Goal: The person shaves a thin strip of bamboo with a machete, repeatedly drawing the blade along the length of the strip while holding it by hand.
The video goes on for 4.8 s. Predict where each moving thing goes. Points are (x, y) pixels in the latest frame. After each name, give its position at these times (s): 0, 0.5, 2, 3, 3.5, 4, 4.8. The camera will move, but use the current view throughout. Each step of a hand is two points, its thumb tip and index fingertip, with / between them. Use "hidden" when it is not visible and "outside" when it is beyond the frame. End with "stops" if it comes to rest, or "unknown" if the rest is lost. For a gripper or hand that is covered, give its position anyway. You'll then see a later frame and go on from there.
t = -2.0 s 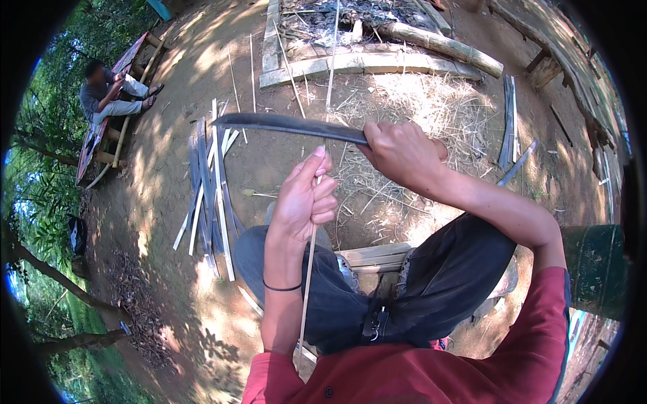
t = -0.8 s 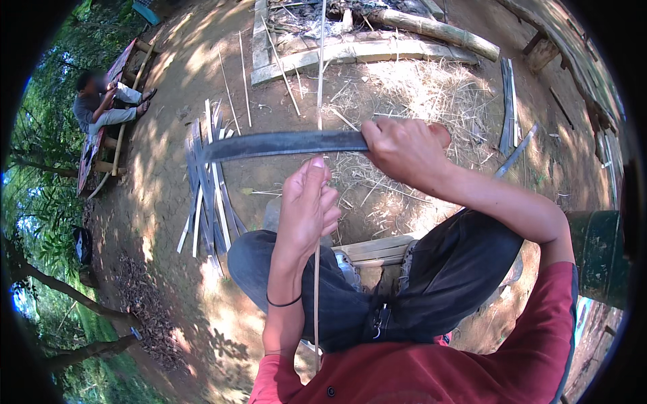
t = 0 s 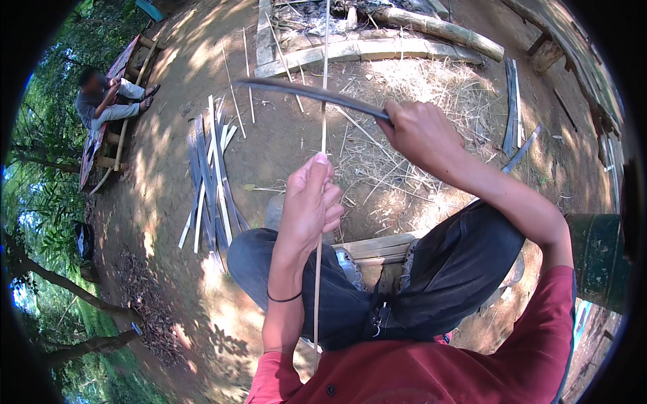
machete with reddish wooden handle: (346, 102) (332, 139) (338, 130) (387, 59) (384, 72) (332, 136) (412, 35)
long thin bamboo strip: (322, 170) (314, 171) (318, 169) (348, 165) (351, 155) (335, 170) (335, 169)
left hand: (322, 152)/(327, 180) (317, 150)/(323, 173) (321, 157)/(327, 181) (347, 167)/(351, 194) (352, 145)/(370, 167) (329, 145)/(340, 176) (330, 167)/(336, 199)
right hand: (374, 117)/(396, 119) (370, 136)/(385, 128) (375, 125)/(390, 128) (373, 87)/(385, 102) (359, 115)/(373, 130) (386, 141)/(400, 141) (427, 64)/(435, 84)

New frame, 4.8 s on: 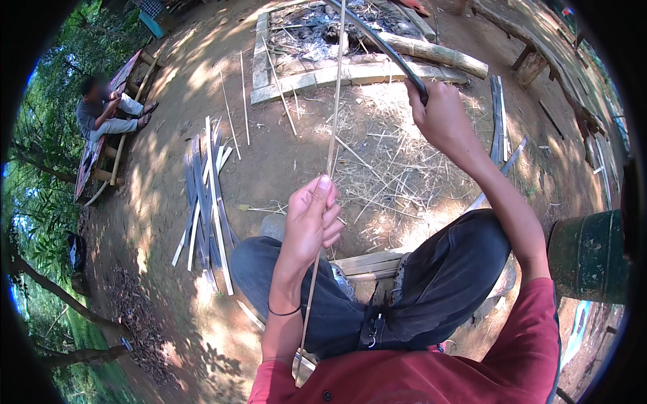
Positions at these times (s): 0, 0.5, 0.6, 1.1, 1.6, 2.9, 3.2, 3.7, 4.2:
machete with reddish wooden handle: (396, 59) (432, 69) (429, 67) (364, 81) (324, 165) (325, 170) (327, 162) (383, 72) (334, 167)
long thin bamboo strip: (329, 177) (344, 182) (342, 182) (340, 167) (318, 185) (321, 189) (321, 183) (322, 178) (328, 182)
left hand: (323, 175)/(329, 204) (335, 182)/(348, 212) (334, 183)/(347, 213) (337, 170)/(357, 195) (318, 169)/(332, 184) (322, 176)/(334, 182) (322, 173)/(334, 181) (324, 182)/(335, 180) (332, 179)/(342, 181)
right hand: (409, 84)/(417, 102) (417, 78)/(408, 103) (415, 82)/(408, 108) (379, 115)/(390, 138) (372, 168)/(382, 165) (367, 173)/(375, 169) (363, 150)/(377, 152) (399, 97)/(412, 117) (373, 166)/(385, 165)

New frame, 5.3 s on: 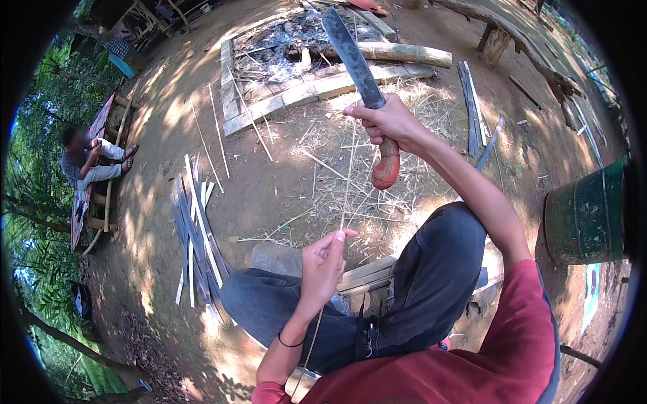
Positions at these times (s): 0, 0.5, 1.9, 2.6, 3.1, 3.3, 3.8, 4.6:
machete with reddish wooden handle: (367, 87) (365, 74) (373, 88) (406, 85) (363, 52) (318, 63) (273, 201) (314, 197)
long thin bamboo strip: (346, 202) (355, 199) (103, 129) (263, 129) (273, 128) (270, 174) (275, 226) (294, 237)
right hand: (346, 111)/(360, 120) (358, 105)/(375, 114) (355, 128)/(354, 134) (376, 84)/(369, 90) (330, 61)/(338, 64) (296, 82)/(309, 84) (297, 211)/(302, 209) (329, 194)/(338, 195)

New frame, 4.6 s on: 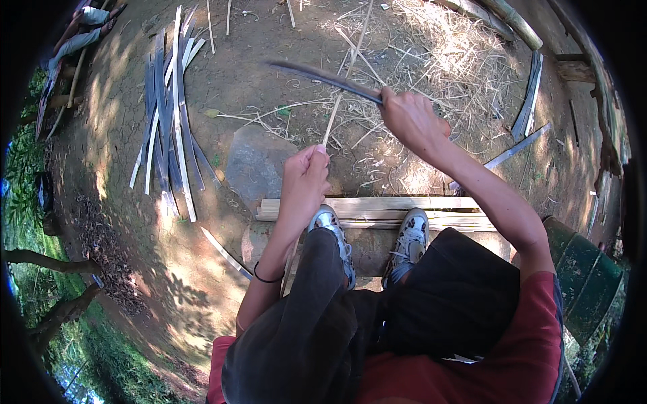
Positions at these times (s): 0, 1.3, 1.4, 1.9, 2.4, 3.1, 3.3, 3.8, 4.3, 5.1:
machete with reddish wooden handle: (359, 91) (338, 117) (396, 56) (359, 83) (315, 146) (445, 42) (434, 44) (424, 14) (427, 44) (531, 36)
long thin bamboo strip: (323, 144) (320, 135) (323, 167) (307, 162) (307, 161) (325, 209) (342, 193) (364, 127) (384, 73) (383, 135)
left hand: (326, 147)/(330, 167) (323, 144)/(329, 156) (322, 178)/(326, 191) (305, 162)/(309, 182) (309, 151)/(317, 172) (313, 228)/(313, 250) (316, 227)/(314, 247) (351, 146)/(360, 167) (375, 77)/(382, 103) (375, 133)/(373, 161)
right hand: (385, 97)/(394, 103) (371, 118)/(384, 122) (415, 75)/(421, 87) (381, 115)/(390, 127) (354, 162)/(365, 155) (452, 60)/(461, 73) (418, 53)/(416, 66) (404, 25)/(389, 33) (451, 84)/(459, 97) (535, 46)/(537, 63)

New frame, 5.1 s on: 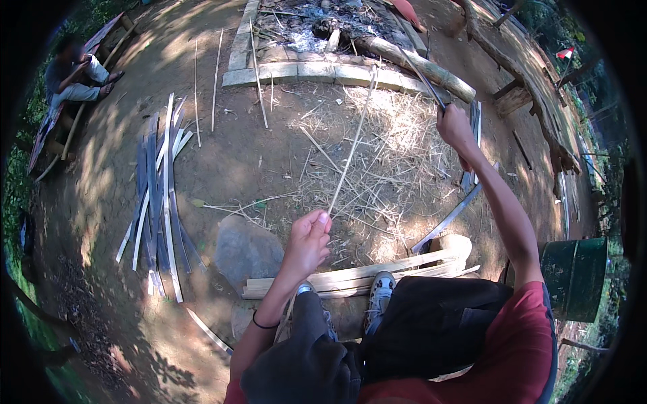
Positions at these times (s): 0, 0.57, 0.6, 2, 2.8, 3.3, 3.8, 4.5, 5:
machete with reddish wooden handle: (437, 98) (335, 174) (334, 175) (344, 178) (416, 110) (340, 190) (453, 123) (353, 195) (380, 164)
long thin bamboo strip: (331, 209) (327, 184) (327, 186) (337, 194) (334, 201) (342, 203) (320, 232) (341, 200) (347, 218)
left hand: (325, 208)/(327, 228) (328, 175)/(332, 194) (328, 176)/(331, 196) (337, 184)/(332, 207) (330, 199)/(323, 222) (344, 194)/(341, 216) (317, 233)/(314, 253) (342, 199)/(341, 218) (347, 218)/(340, 236)
right hand: (440, 106)/(446, 117) (367, 195)/(380, 190) (367, 197)/(379, 190) (377, 188)/(389, 188) (414, 121)/(423, 139) (370, 203)/(383, 197) (454, 131)/(458, 138) (373, 209)/(383, 208) (394, 182)/(398, 188)

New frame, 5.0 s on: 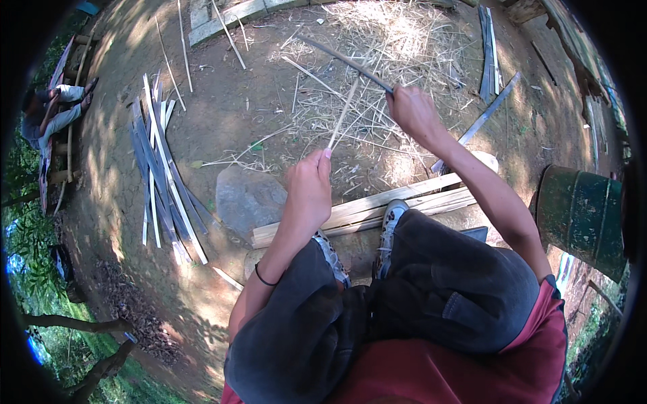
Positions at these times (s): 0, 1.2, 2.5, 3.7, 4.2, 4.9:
machete with reddish wooden handle: (370, 76) (413, 64) (472, 56) (447, 89) (326, 133) (379, 94)
long thin bamboo strip: (329, 149) (350, 146) (366, 164) (327, 155) (317, 157) (335, 156)
left hand: (327, 150)/(324, 172) (347, 151)/(349, 173) (339, 177)/(351, 200) (318, 159)/(325, 180) (311, 146)/(301, 181) (330, 153)/(328, 192)
right hand: (392, 96)/(399, 103) (399, 72)/(393, 77) (455, 50)/(453, 54) (434, 106)/(420, 116) (360, 161)/(362, 148) (345, 121)/(349, 131)

